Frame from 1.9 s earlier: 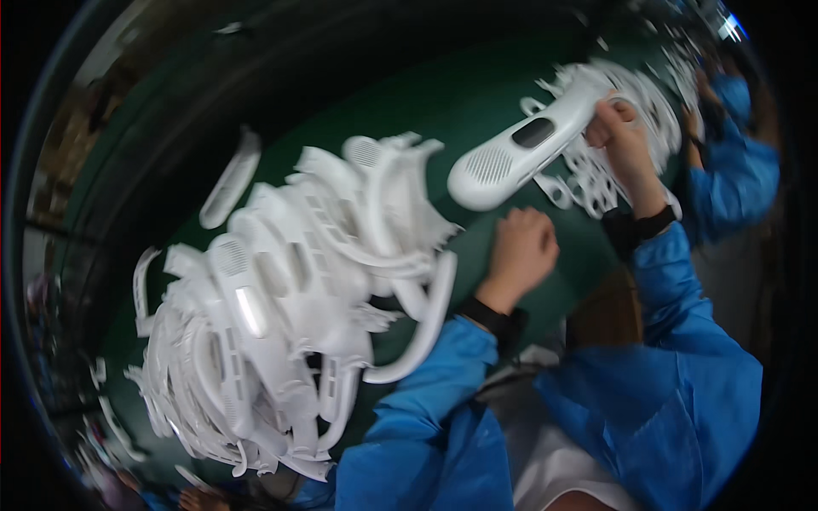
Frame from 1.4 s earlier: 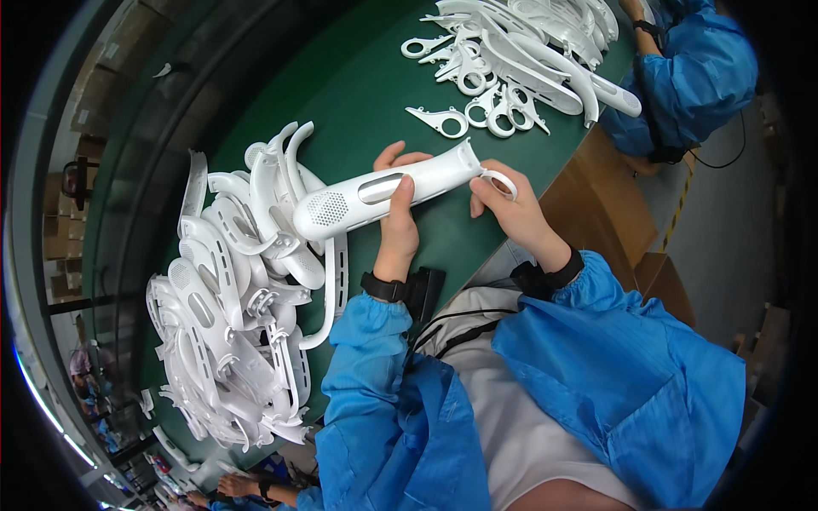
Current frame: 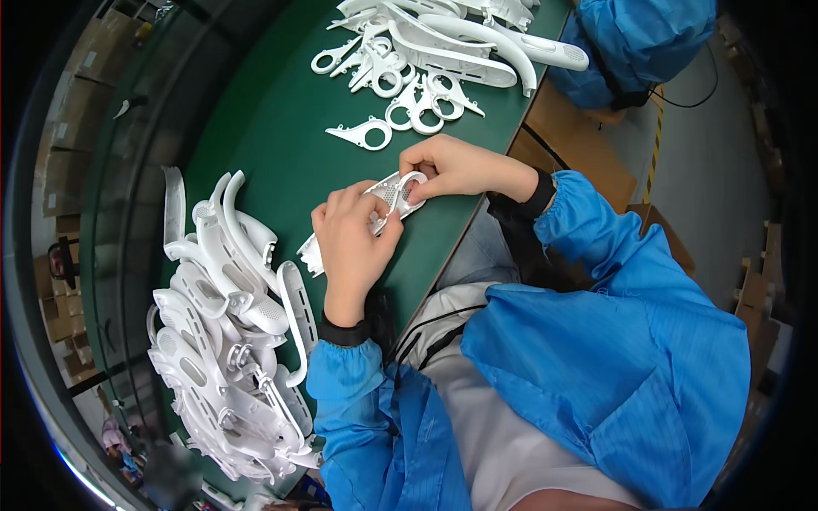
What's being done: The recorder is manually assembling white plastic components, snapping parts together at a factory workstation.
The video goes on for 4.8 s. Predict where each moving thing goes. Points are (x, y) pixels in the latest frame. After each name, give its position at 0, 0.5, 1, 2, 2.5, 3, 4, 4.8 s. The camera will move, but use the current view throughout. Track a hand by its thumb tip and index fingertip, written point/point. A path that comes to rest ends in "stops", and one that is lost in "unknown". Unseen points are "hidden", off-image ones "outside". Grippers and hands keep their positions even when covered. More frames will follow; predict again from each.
white curved vented shell: (371, 215) (375, 213) (380, 211) (310, 32) (304, 7) (304, 7) (304, 7) hidden
white curved vented shell: (174, 207) (174, 207) (174, 207) (174, 207) (174, 207) (173, 145) (360, 223) (365, 230)
white plastic ring bracket: (363, 133) (363, 133) (363, 133) (363, 133) (363, 133) (363, 133) (398, 188) (426, 213)
left hand: (392, 216)/(380, 214) (393, 217)/(381, 219) (388, 215)/(366, 196) (385, 175)/(381, 169) (397, 172)/(397, 178) (366, 197)/(341, 195) (359, 216)/(332, 193) (372, 227)/(363, 209)
right hand: (411, 202)/(417, 188) (412, 201)/(400, 174) (411, 207)/(391, 180) (324, 35)/(337, 39) (247, 53)/(222, 47) (243, 71)/(253, 69) (396, 173)/(407, 174) (435, 221)/(424, 211)

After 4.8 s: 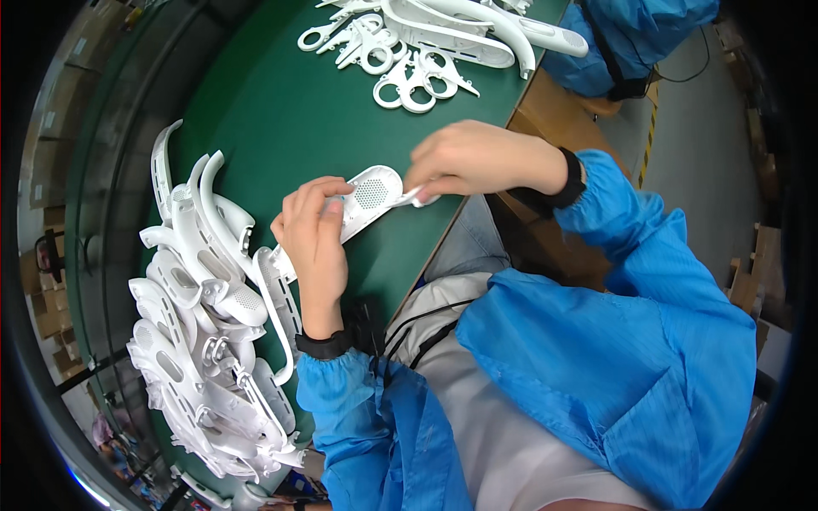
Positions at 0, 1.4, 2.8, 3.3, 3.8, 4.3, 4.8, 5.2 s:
white curved vented shell: (348, 213) (348, 209) (288, 70) (220, 51) stops
white curved vented shell: (161, 166) (161, 166) (161, 166) (236, 36) (235, 142) (333, 178) (333, 192) (320, 207)
white plastic ring bracket: (414, 195) (374, 194) hidden hidden hidden hidden hidden hidden
left hand: (356, 211)/(346, 191) (372, 220)/(357, 220) (351, 164)/(354, 183) (389, 166)/(387, 172) (380, 173)/(367, 183) (362, 198)/(331, 139) (339, 208)/(320, 163) (343, 194)/(346, 180)
right hand: (423, 204)/(411, 194) (388, 202)/(363, 181) (320, 66)/(336, 68) (254, 32)/(261, 9) (331, 47)/(319, 23) (440, 90)/(431, 62) (444, 98)/(429, 76) (369, 158)/(343, 106)

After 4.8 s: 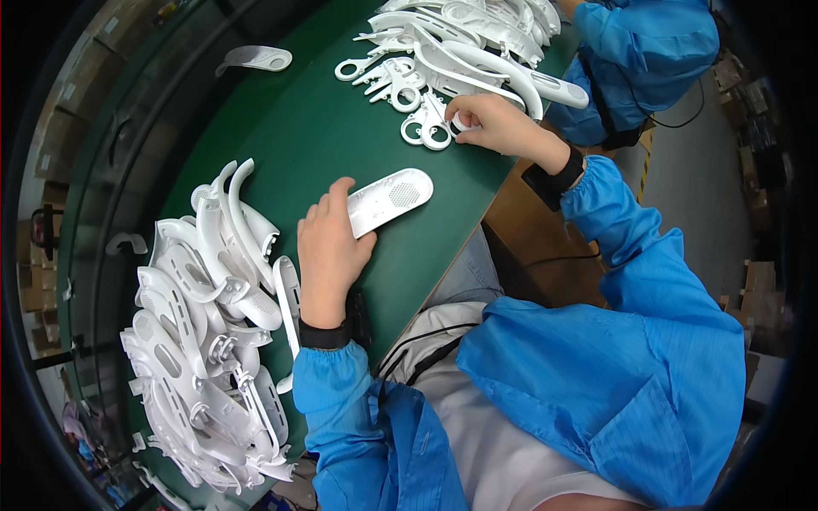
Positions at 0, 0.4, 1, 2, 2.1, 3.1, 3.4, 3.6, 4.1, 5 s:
white curved vented shell: (371, 208) (361, 219) (297, 228) stops
white curved vented shell: hidden hidden (165, 218) (173, 208) (176, 194) (420, 201) (417, 235) (415, 226) (416, 228) (408, 235)
white plastic ring bracket: (463, 121) (472, 126) (472, 126) hidden hidden (467, 122) (471, 125) (482, 121) (453, 219) (440, 229)
left hand: (362, 228)/(351, 184) (372, 214)/(373, 203) (463, 306)/(452, 283) (426, 184)/(423, 187) (427, 183)/(424, 186) (419, 204)/(398, 163) (402, 234)/(414, 203) (430, 225)/(425, 193) (441, 233)/(427, 231) (421, 241)/(413, 215)
right hand: (463, 140)/(452, 119) (400, 185)/(379, 136) (310, 210)/(303, 192) (210, 161)/(202, 156) (217, 153)/(215, 147) (466, 141)/(463, 111) (470, 143)/(461, 109) (484, 135)/(483, 102) (464, 239)/(461, 196) (444, 235)/(444, 217)

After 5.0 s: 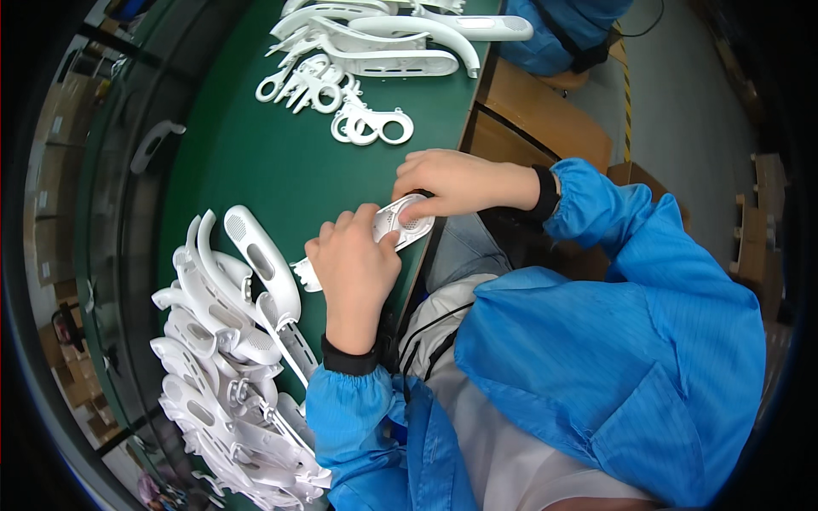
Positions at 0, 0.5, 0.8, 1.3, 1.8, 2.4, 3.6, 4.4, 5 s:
white curved vented shell: (377, 233) (372, 232) (376, 239) (375, 251) (363, 250) (367, 233) (201, 81) stops
white curved vented shell: (155, 143) (155, 143) (155, 143) (155, 143) (155, 143) (155, 143) (155, 143) (133, 128) (311, 225)
white plastic ring bracket: (404, 220) (398, 225) (396, 234) (400, 238) (396, 237) hidden hidden hidden hidden
left hand: (387, 238)/(371, 215) (387, 232)/(374, 215) (407, 255)/(379, 199) (404, 264)/(370, 197) (397, 265)/(358, 201) (391, 261)/(355, 216) (397, 159)/(395, 163) (367, 163)/(367, 162) (285, 207)/(296, 186)
right hand: (408, 226)/(404, 205) (398, 217)/(405, 198) (401, 238)/(411, 203) (401, 253)/(410, 217) (391, 258)/(406, 223) (387, 219)/(423, 217) (223, 52)/(225, 38) (237, 57)/(221, 52) (382, 119)/(381, 81)

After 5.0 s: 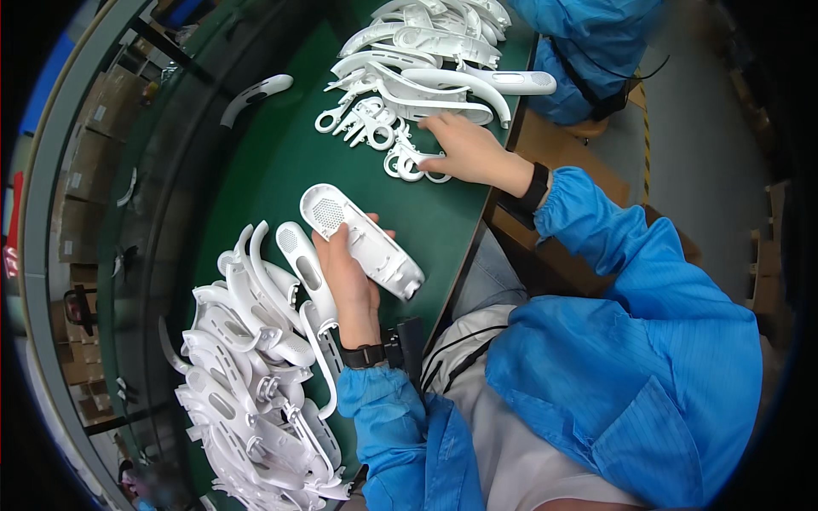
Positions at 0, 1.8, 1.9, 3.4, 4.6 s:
white curved vented shell: (363, 240) (398, 241) (398, 240) (286, 132) (285, 90)
white curved vented shell: (216, 243) (216, 243) (216, 243) (216, 243) (333, 242)
white plastic ring bracket: (432, 166) (435, 241) (435, 241) hidden hidden
left hand: (338, 227)/(347, 211) (421, 256)/(411, 254) (421, 258)/(411, 256) (408, 235)/(405, 237) (348, 240)/(329, 226)
right hand: (423, 161)/(423, 128) (443, 251)/(421, 220) (443, 252)/(420, 221) (317, 129)/(333, 128) (425, 198)/(412, 165)

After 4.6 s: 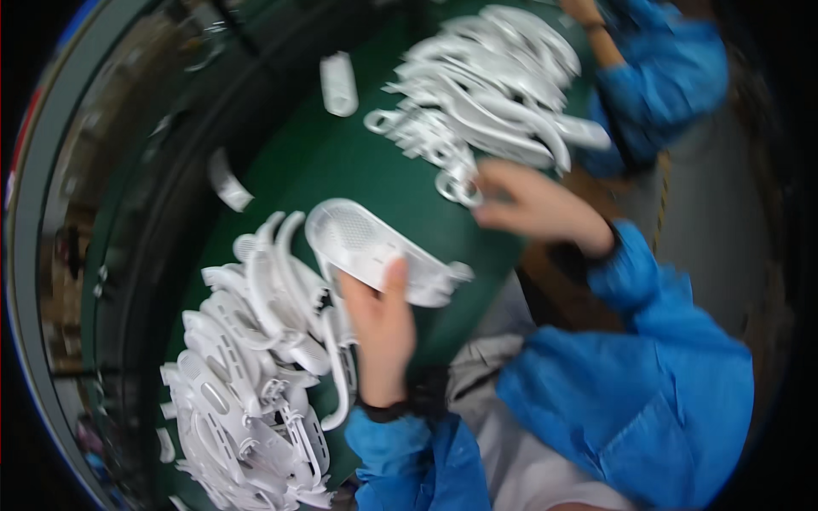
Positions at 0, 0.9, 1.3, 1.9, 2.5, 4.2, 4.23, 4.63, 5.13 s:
white curved vented shell: (377, 253) (420, 287) (427, 287) (431, 290) (438, 289) (311, 114) stops
white curved vented shell: (229, 180) (229, 180) (229, 180) (229, 180) (229, 180) (398, 235) (398, 235) (468, 305) (461, 304)
white plastic ring bracket: (469, 189) (434, 261) (445, 267) (450, 273) (449, 275) hidden hidden hidden hidden
white plastic ring bracket: (450, 180) (450, 180) (450, 180) (450, 180) (450, 180) (450, 180) (450, 180) (446, 196) (475, 277)
left hand: (408, 261)/(386, 240) (437, 269)/(428, 271) (450, 277)/(437, 282) (456, 289)/(443, 286) (448, 285)/(431, 266) (388, 236)/(396, 219) (390, 234)/(398, 219) (454, 288)/(448, 281) (465, 292)/(457, 278)
right hand: (485, 232)/(476, 195) (457, 258)/(453, 255) (465, 268)/(452, 249) (468, 279)/(452, 253) (448, 275)/(453, 256) (481, 293)/(472, 258) (482, 276)/(468, 245) (457, 200)/(443, 196) (489, 269)/(495, 266)

